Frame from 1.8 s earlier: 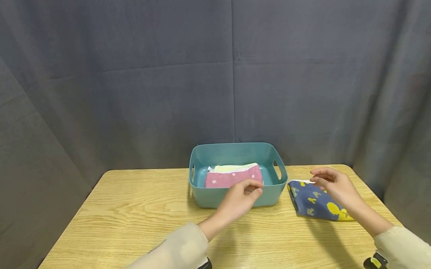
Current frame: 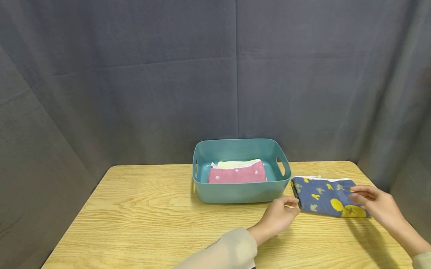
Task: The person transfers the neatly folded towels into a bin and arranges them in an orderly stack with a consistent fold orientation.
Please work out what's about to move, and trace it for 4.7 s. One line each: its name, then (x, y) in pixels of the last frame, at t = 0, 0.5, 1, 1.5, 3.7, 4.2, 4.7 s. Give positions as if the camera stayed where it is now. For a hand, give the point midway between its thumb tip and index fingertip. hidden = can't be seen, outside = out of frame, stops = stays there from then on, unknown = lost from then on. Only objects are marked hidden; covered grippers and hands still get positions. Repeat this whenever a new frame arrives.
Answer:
blue towel with yellow pattern: (329, 197) (329, 197) (329, 197) (329, 197) (344, 204) (349, 204) (341, 210)
left hand: (296, 200) (297, 197) (298, 192) (298, 191) unknown
right hand: (344, 188) (349, 186) (351, 186) (354, 184) (366, 194) unknown

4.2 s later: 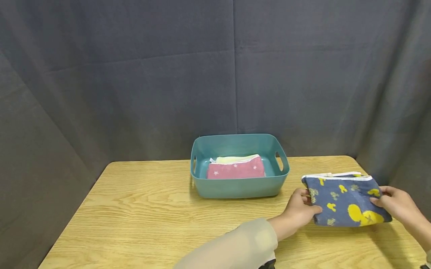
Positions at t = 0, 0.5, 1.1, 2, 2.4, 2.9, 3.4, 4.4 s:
blue towel with yellow pattern: (346, 200) (338, 205) (326, 205) (295, 204) (284, 203) (271, 198) (261, 190) (250, 170)
left hand: (311, 197) (304, 200) (291, 202) (256, 201) (244, 198) (230, 193) (222, 187) (214, 168)

